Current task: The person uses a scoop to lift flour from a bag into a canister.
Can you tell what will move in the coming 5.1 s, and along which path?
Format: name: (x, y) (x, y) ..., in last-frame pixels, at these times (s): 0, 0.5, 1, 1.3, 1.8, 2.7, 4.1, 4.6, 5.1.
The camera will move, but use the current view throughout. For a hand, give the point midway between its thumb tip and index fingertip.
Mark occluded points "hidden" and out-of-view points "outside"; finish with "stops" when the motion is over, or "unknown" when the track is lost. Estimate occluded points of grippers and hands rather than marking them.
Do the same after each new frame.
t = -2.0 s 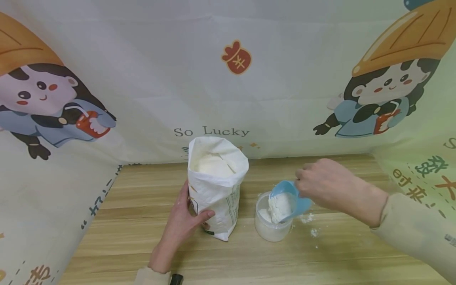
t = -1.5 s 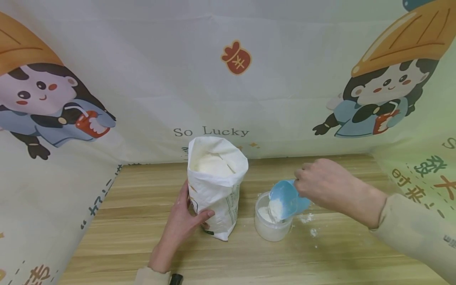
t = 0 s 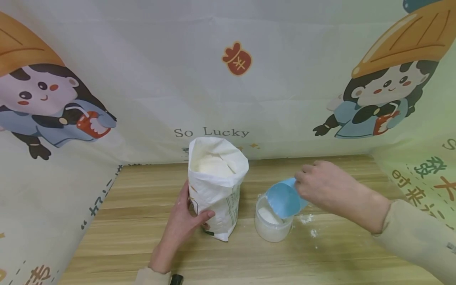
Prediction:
light blue plastic scoop: (288, 197) (294, 197) (296, 197) (296, 194) (289, 174) (263, 150) (240, 152) (239, 156) (236, 162)
right hand: (298, 188) (306, 193) (307, 193) (308, 192) (304, 178) (281, 157) (253, 146) (250, 143) (244, 149)

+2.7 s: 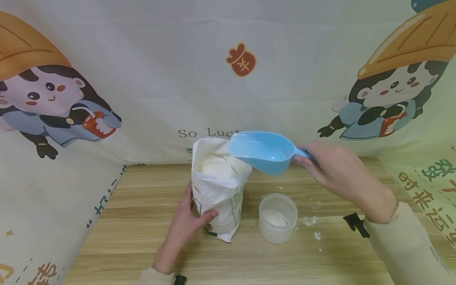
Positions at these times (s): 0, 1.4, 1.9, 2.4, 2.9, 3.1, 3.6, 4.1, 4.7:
light blue plastic scoop: (266, 151) (243, 153) (242, 157) (239, 162) (236, 166) (235, 166) (232, 167) (227, 169) (226, 168)
right hand: (285, 159) (257, 147) (254, 144) (247, 151) (244, 154) (243, 156) (240, 164) (234, 168) (237, 169)

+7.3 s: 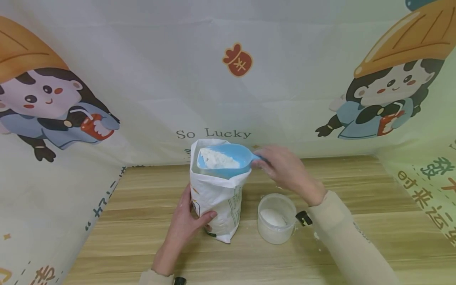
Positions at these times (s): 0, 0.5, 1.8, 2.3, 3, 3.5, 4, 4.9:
light blue plastic scoop: (229, 158) (238, 151) (269, 154) (283, 162) (297, 176) (303, 186) (308, 195) (308, 201)
right hand: (244, 160) (254, 156) (283, 160) (297, 168) (309, 178) (314, 185) (319, 192) (319, 194)

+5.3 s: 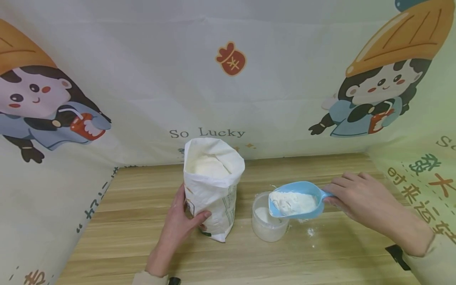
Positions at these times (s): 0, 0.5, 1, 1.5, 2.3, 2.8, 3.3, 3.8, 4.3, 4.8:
light blue plastic scoop: (301, 199) (300, 199) (299, 199) (295, 199) (293, 199) (292, 198) (290, 198) (289, 196) (289, 196) (295, 194)
right hand: (313, 193) (308, 192) (308, 192) (303, 191) (299, 188) (300, 185) (299, 182) (298, 181) (299, 184) (306, 189)

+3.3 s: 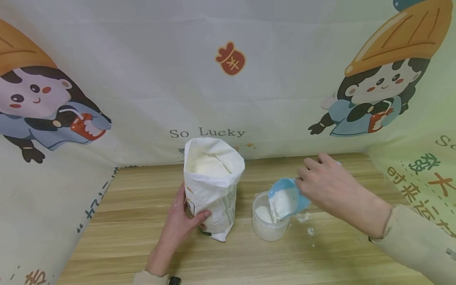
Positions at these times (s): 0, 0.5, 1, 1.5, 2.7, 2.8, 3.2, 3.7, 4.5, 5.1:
light blue plastic scoop: (290, 197) (289, 195) (288, 195) (294, 194) (277, 157) (274, 156) (261, 150) (239, 150) (229, 158) (229, 164)
right hand: (299, 181) (297, 181) (299, 183) (305, 188) (292, 158) (290, 156) (279, 150) (257, 147) (242, 150) (240, 155)

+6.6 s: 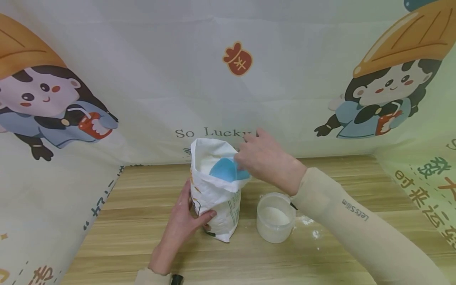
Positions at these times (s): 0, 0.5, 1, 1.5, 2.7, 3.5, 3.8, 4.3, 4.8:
light blue plastic scoop: (229, 169) (222, 169) (221, 169) (222, 167) (228, 163) (229, 160) (230, 159) (238, 152) (253, 150)
right hand: (237, 167) (231, 170) (230, 170) (233, 169) (243, 165) (244, 163) (246, 162) (255, 158) (269, 157)

